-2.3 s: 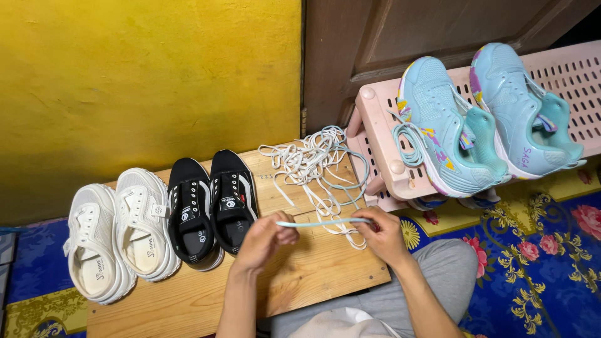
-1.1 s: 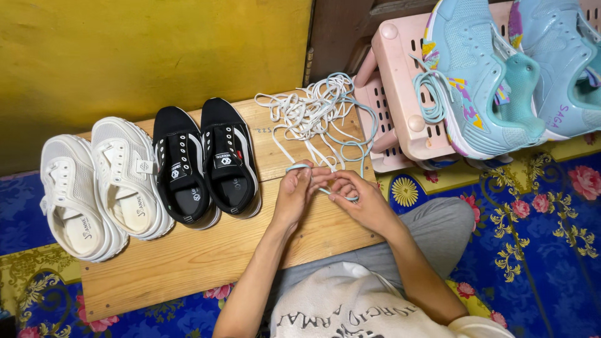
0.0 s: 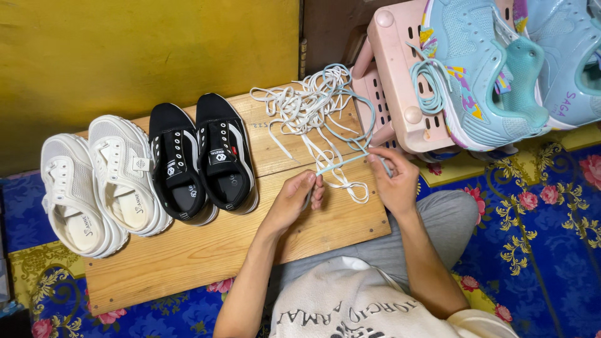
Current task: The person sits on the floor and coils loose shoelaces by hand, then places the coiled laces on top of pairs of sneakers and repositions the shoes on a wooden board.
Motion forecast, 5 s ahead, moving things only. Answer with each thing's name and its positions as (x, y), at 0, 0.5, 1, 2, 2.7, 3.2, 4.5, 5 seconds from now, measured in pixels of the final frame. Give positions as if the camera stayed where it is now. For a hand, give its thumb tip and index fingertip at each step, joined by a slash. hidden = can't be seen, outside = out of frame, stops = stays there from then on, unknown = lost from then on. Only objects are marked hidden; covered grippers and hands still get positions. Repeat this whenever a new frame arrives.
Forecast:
light blue shoelace: (340, 164) (321, 169) (343, 180) (308, 177) (311, 176) (326, 195) (313, 174) (336, 197)
left hand: (312, 175)/(319, 189) (274, 160)/(286, 161) (321, 189)/(325, 207) (294, 170)/(313, 167) (299, 174)/(320, 167) (318, 194)/(336, 202) (314, 179)/(322, 171) (330, 197)/(346, 201)
right hand: (371, 158)/(371, 150) (353, 181)/(351, 175) (367, 164)/(368, 155) (339, 188)/(339, 182) (327, 200)/(327, 194) (347, 170)/(348, 164) (326, 214)/(327, 209) (359, 166)/(354, 157)

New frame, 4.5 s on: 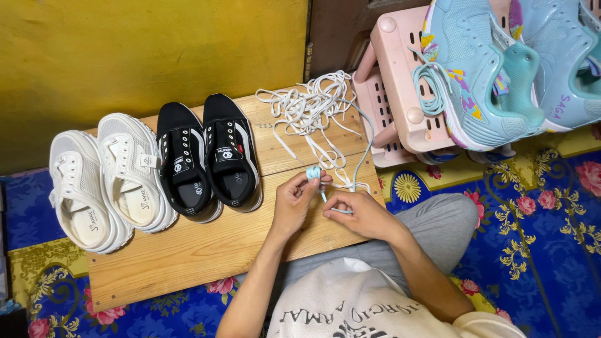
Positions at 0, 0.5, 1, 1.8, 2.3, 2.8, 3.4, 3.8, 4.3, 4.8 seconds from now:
light blue shoelace: (315, 176) (337, 198) (322, 177) (321, 176) (327, 190) (319, 179) (339, 188) (339, 189) (378, 177) (531, 90)
left hand: (316, 180)/(324, 172) (332, 197)/(347, 202) (312, 180)/(331, 175) (307, 179)/(327, 178) (323, 189)/(333, 197) (325, 186)/(327, 181) (338, 201)/(345, 185) (344, 203)/(346, 190) (371, 185)/(375, 157) (506, 96)/(529, 65)
right hand: (327, 214)/(328, 210) (360, 168)/(355, 159) (329, 213)/(329, 208) (330, 209)/(330, 203) (343, 182)/(341, 182) (326, 203)/(327, 200) (339, 199)/(349, 174) (342, 195)/(336, 175) (380, 185)/(383, 167) (534, 101)/(544, 86)

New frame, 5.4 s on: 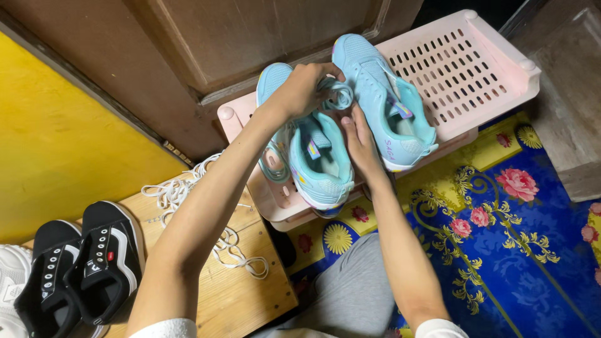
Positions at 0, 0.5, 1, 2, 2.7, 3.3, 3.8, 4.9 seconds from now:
left hand: (341, 94)/(353, 72) (338, 103)/(354, 87) (341, 103)/(363, 85) (276, 213)/(271, 172) (227, 264)/(214, 242) (224, 247)/(212, 229) (225, 248)/(213, 228) (211, 243)/(212, 236)
right hand: (342, 110)/(346, 85) (347, 124)/(358, 97) (347, 137)/(349, 104) (335, 217)/(344, 184) (248, 256)/(247, 233) (231, 245)/(229, 220) (231, 244)/(227, 224) (238, 239)/(237, 234)

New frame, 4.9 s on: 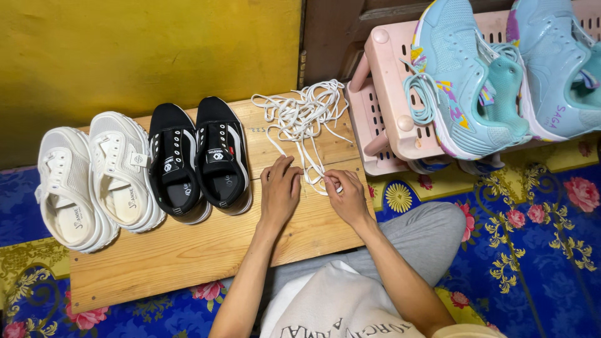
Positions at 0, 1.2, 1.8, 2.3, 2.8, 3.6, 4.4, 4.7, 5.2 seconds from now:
white shoelace: hidden hidden (303, 121) (303, 121) (303, 121) (302, 130) (324, 151) (321, 156) (306, 150)
left hand: (300, 172)/(303, 166) (297, 172)/(299, 159) (307, 141)/(303, 124) (302, 141)/(300, 129) (303, 142)/(304, 131) (292, 149)/(300, 139) (320, 160)/(318, 150) (319, 159)/(320, 152) (299, 141)/(303, 136)
right hand: (323, 175)/(324, 170) (327, 178)/(328, 170) (331, 136)/(336, 123) (334, 143)/(334, 138) (334, 145)/(334, 137) (327, 148)/(326, 130) (337, 141)/(341, 138) (329, 151)/(332, 146) (319, 160)/(319, 152)

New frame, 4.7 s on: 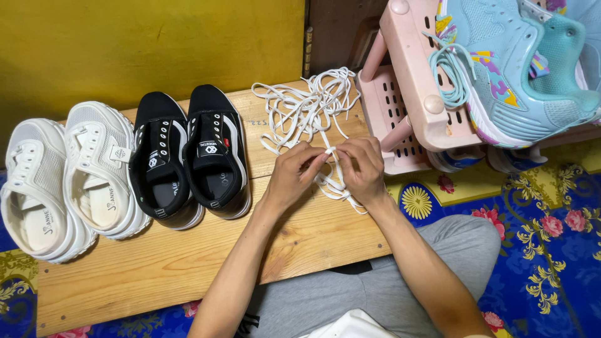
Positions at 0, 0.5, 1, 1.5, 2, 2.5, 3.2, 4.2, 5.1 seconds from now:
white shoelace: (331, 151) (313, 146) (335, 147) (300, 129) (329, 168) (308, 160) (281, 140) (304, 139) (303, 140)
left hand: (327, 156)/(328, 149) (305, 137)/(310, 132) (319, 157)/(318, 153) (257, 125)/(276, 127) (326, 165)/(328, 181) (306, 141)/(315, 142) (259, 126)/(274, 125) (300, 139)/(311, 135) (299, 145)/(309, 134)
right hand: (338, 148)/(342, 142) (327, 159)/(327, 151) (349, 143)/(349, 134) (336, 149)/(338, 141) (343, 155)/(350, 150) (314, 180)/(318, 174) (317, 169)/(321, 164) (316, 177)/(313, 169) (310, 184)/(314, 178)

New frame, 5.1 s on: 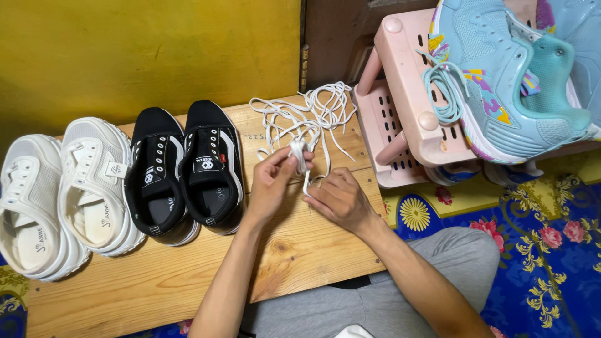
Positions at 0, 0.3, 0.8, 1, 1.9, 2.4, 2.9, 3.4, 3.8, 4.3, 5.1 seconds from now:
white shoelace: (299, 155) (326, 185) (268, 174) (276, 159) (303, 156) (317, 167) (334, 180) (398, 178) (382, 171) (375, 175) hidden
left hand: (295, 158)/(305, 148) (319, 177)/(315, 188) (246, 138)/(260, 166) (251, 137)/(267, 145) (294, 156)/(306, 148) (318, 166)/(325, 162) (331, 182)/(334, 168) (387, 196)/(388, 178) (385, 193)/(379, 163) (373, 194)/(367, 165) (373, 196)/(366, 167)
right hand: (307, 197)/(311, 191) (326, 181)/(334, 177) (330, 187)/(335, 180) (316, 186)/(321, 184) (323, 179)/(321, 171) (321, 179)/(329, 167) (338, 187)/(344, 171) (403, 175)/(407, 170) (391, 149)/(397, 138) (375, 177)/(382, 157) (384, 188)/(394, 166)

